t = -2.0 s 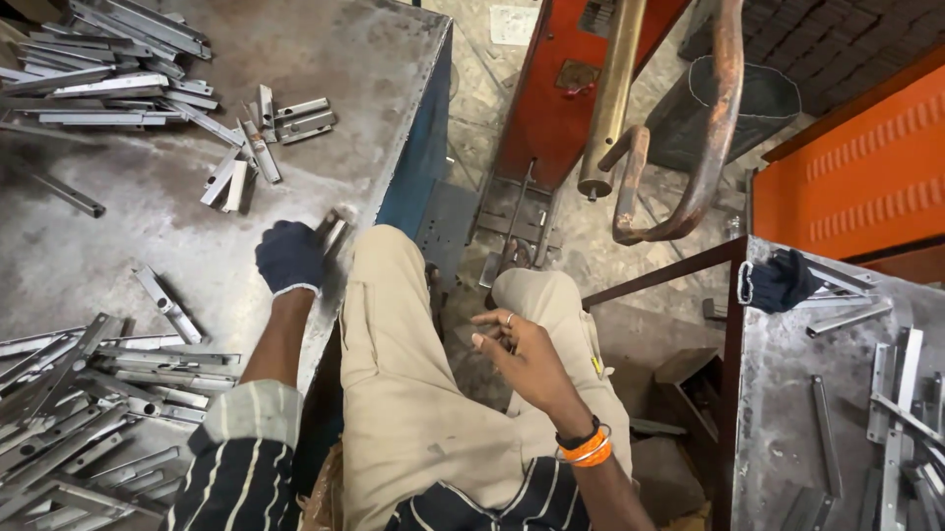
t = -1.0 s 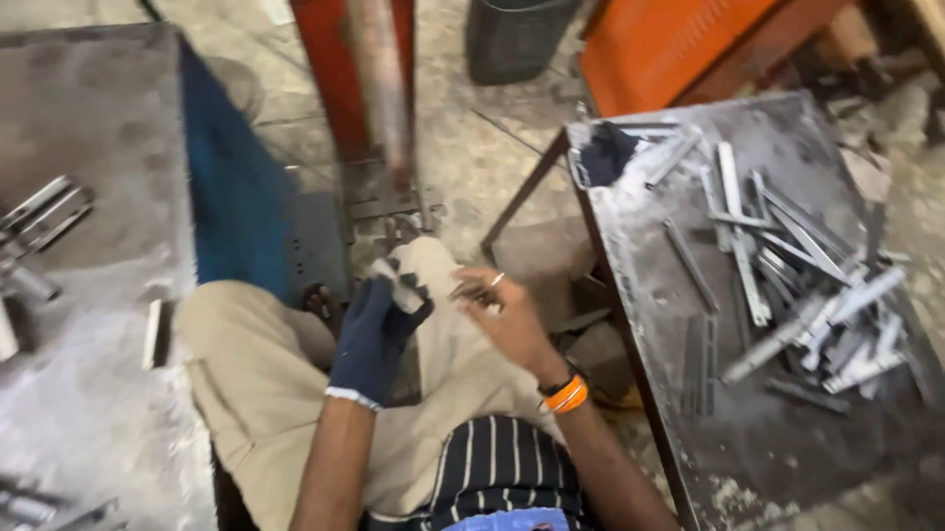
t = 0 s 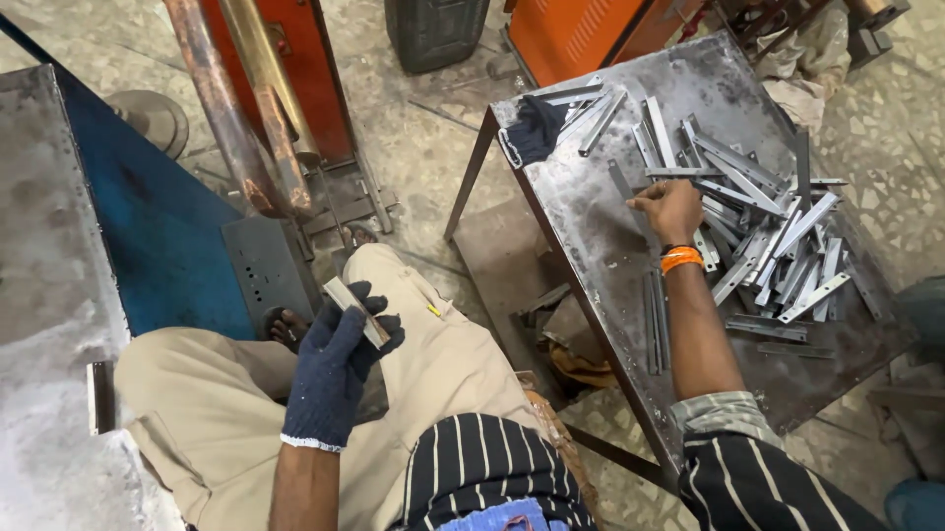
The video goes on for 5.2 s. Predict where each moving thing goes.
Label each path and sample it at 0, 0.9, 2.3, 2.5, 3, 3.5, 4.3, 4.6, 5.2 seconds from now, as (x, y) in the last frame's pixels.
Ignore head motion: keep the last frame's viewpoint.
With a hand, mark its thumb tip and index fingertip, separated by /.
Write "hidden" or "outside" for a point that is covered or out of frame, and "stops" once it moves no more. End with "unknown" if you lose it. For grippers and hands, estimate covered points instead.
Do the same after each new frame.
short metal channel bracket: (356, 311) (370, 320) (311, 301) (319, 291) (323, 287) (328, 287) (340, 253) (339, 246) (312, 212)
long metal angle strip: (632, 202) (613, 154) (299, 327) (308, 318) (315, 315) (323, 314) (342, 283) (342, 270) (320, 239)
left hand: (352, 312)/(363, 291) (364, 321)/(375, 299) (282, 347)/(302, 323) (291, 348)/(311, 332) (293, 350)/(305, 325) (296, 352)/(313, 312) (310, 313)/(274, 255) (309, 297)/(282, 248) (273, 266)/(253, 232)
right hand: (629, 201)/(642, 197) (622, 165)/(617, 161) (329, 370)/(318, 337) (337, 365)/(328, 333) (344, 367)/(337, 336) (348, 375)/(341, 339) (346, 345)/(346, 319) (337, 332)/(337, 309) (333, 328)/(322, 262)

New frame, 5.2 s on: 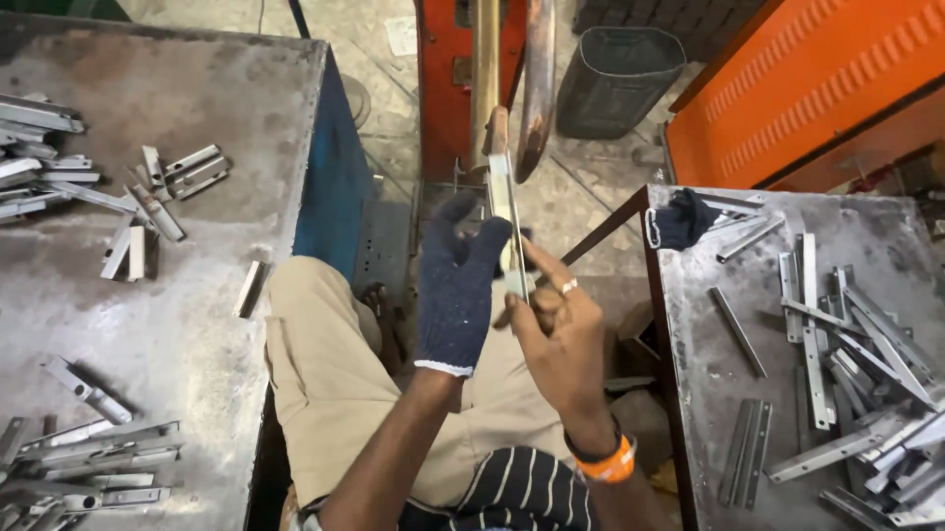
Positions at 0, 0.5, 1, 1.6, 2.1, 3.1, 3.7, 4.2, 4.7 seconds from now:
short metal channel bracket: (502, 204) (506, 180) (511, 214) (307, 267) (132, 409) stops
long metal angle strip: (509, 226) (509, 184) (514, 222) (324, 290) (144, 422) stops
short metal channel bracket: (248, 289) (248, 289) (248, 289) (248, 289) (248, 289) (211, 242) (480, 339) (497, 338) (463, 338)
long metal angle strip: (737, 330) (737, 330) (737, 330) (737, 330) (737, 330) (737, 330) (737, 330) (737, 330) (704, 317)
left hand: (496, 231)/(479, 200) (505, 257)/(490, 202) (512, 301)/(487, 244) (303, 285)/(331, 278) (194, 339)/(164, 332) (185, 236)/(185, 242) (436, 307)/(466, 312) (514, 336)/(516, 307) (468, 316)/(488, 313)
right hand: (512, 298)/(526, 243) (507, 249)/(520, 197) (516, 291)/(532, 241) (373, 343)/(376, 314) (364, 361)/(361, 337) (415, 355)/(414, 337) (518, 318)/(503, 313) (681, 294)/(686, 292) (707, 318)/(706, 321)

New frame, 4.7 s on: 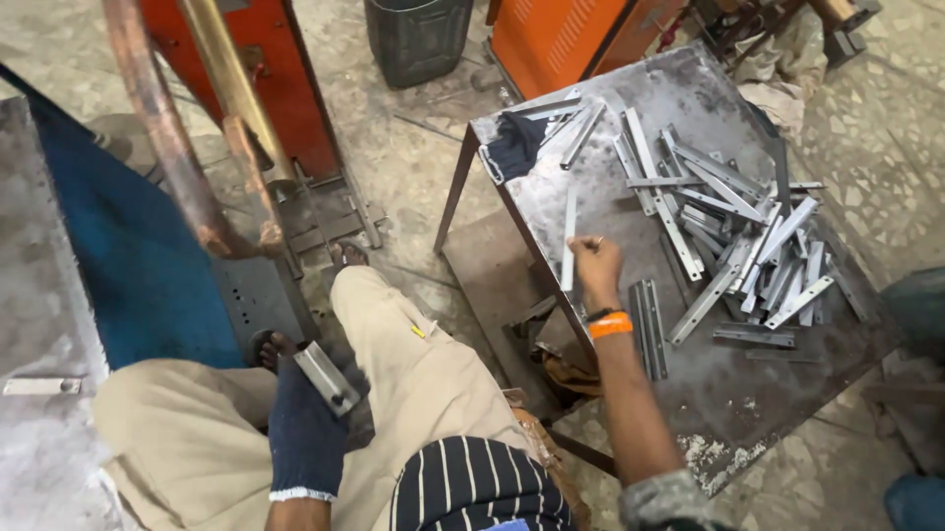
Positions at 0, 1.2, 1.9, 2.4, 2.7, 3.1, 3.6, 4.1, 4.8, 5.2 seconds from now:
short metal channel bracket: (326, 378) (263, 364) (284, 325) (285, 325) (289, 324) (289, 320) (289, 321) (291, 319) (275, 325) (278, 322)
long metal angle strip: (569, 240) (264, 377) (282, 340) (282, 341) (286, 340) (287, 337) (285, 337) (288, 334) (274, 341) (278, 336)
left hand: (317, 356)/(340, 341) (222, 384)/(244, 352) (265, 367)/(275, 338) (263, 368)/(278, 342) (269, 370)/(281, 338) (267, 375)/(278, 342) (263, 368)/(291, 357) (267, 365)/(286, 334) (232, 375)/(184, 319) (249, 362)/(205, 311)
right hand: (571, 241)/(572, 243) (301, 424)/(254, 377) (303, 390)/(292, 356) (308, 388)/(298, 355) (311, 390)/(301, 355) (313, 388)/(303, 352) (313, 387)/(302, 351) (315, 385)/(307, 352) (310, 392)/(300, 351) (307, 393)/(290, 353)

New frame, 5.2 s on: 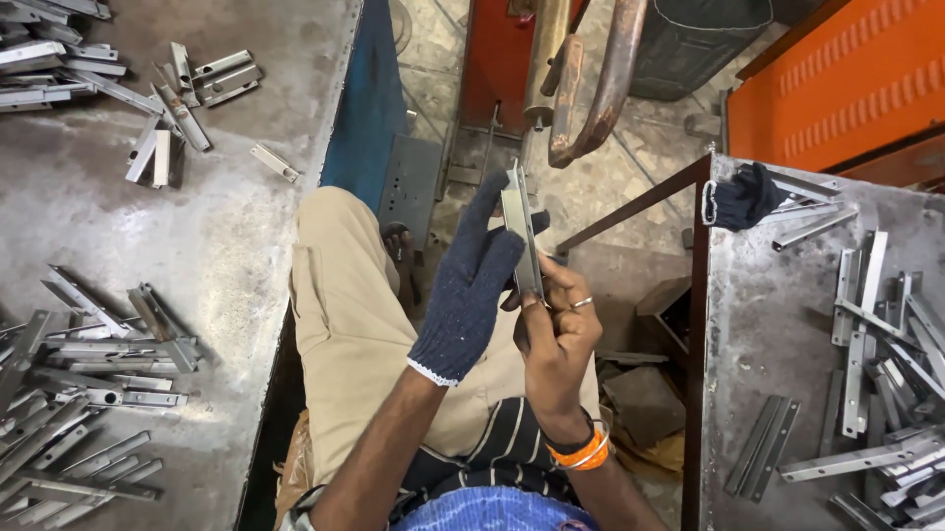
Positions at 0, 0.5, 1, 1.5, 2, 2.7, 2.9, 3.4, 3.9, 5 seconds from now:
short metal channel bracket: (518, 226) (519, 225) (518, 225) (517, 223) (556, 208) (562, 202) (569, 179) (580, 126) (572, 186) outside
long metal angle strip: (527, 236) (529, 235) (528, 234) (527, 233) (560, 226) (567, 219) (572, 198) (581, 132) (574, 199) outside
left hand: (508, 243)/(494, 183) (514, 243)/(499, 181) (510, 240)/(497, 181) (512, 239)/(497, 178) (557, 240)/(514, 151) (569, 200)/(537, 137) (574, 173)/(549, 119) (585, 196)/(574, 136) (578, 273)/(564, 210) (208, 302)/(165, 290)
right hand: (528, 295)/(537, 255) (527, 295)/(535, 255) (528, 290)/(537, 254) (527, 297)/(537, 253) (562, 282)/(571, 251) (576, 268)/(590, 230) (568, 270)/(603, 201) (580, 207)/(600, 143) (575, 264)/(603, 212) (381, 345)/(373, 316)

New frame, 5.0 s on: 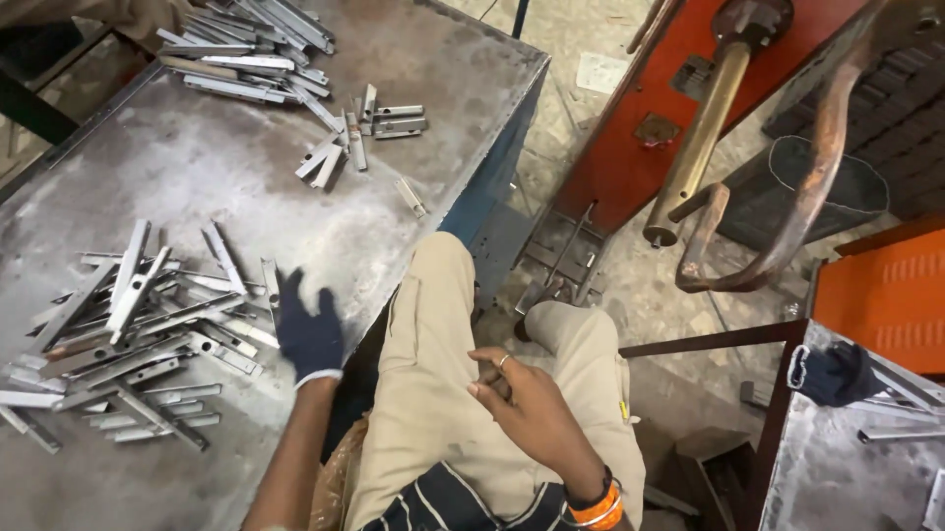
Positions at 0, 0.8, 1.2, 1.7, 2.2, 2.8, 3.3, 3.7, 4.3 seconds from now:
short metal channel bracket: (411, 196) (415, 207) (379, 278) (658, 383) (707, 424) (705, 444) (666, 419) (620, 371) (622, 373)
long metal angle strip: outside outside outside outside outside outside (859, 478) (872, 495) (838, 427)
long metal angle strip: outside outside outside outside outside outside (840, 495) stops
left hand: (326, 291)/(298, 270) (418, 217)/(405, 222) (371, 263)/(373, 268) (650, 408)/(648, 338) (706, 432)/(715, 425) (703, 448)/(711, 442) (683, 426)/(688, 407) (629, 353)/(637, 354) (627, 356)/(634, 350)
right hand: (473, 389)/(471, 358) (540, 406)/(542, 379) (520, 391)/(519, 369) (661, 376)/(649, 378) (830, 478)/(818, 480) (835, 523)/outside (880, 497)/(886, 505) (880, 500)/(890, 509) (863, 437)/(873, 431)

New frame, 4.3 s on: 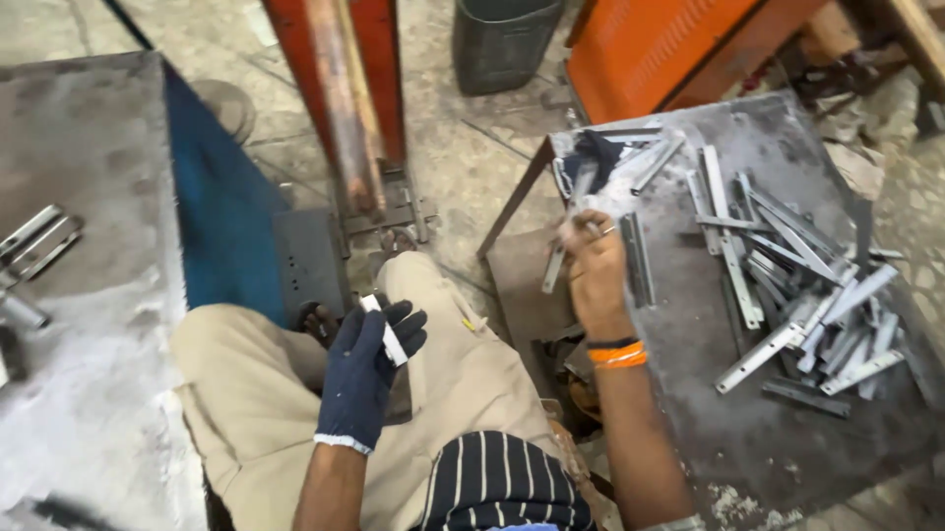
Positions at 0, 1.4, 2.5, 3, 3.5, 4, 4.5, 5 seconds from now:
short metal channel bracket: (384, 330) (319, 307) (335, 298) (304, 300) (358, 265) (371, 239) (346, 187) (338, 174)
long metal angle strip: (569, 229) (340, 318) (354, 308) (327, 313) (376, 279) (389, 258) (356, 198) (349, 184)
left hand: (373, 314)/(386, 300) (315, 327)/(338, 313) (336, 327)/(359, 320) (302, 320)/(338, 307) (350, 285)/(390, 277) (373, 266)/(402, 283) (349, 261)/(329, 223) (375, 270)/(325, 211)
right hand: (575, 227)/(581, 216) (362, 355)/(354, 319) (372, 357)/(365, 318) (360, 377)/(343, 317) (391, 334)/(389, 296) (405, 314)/(403, 275) (379, 266)/(385, 210) (363, 258)/(368, 208)

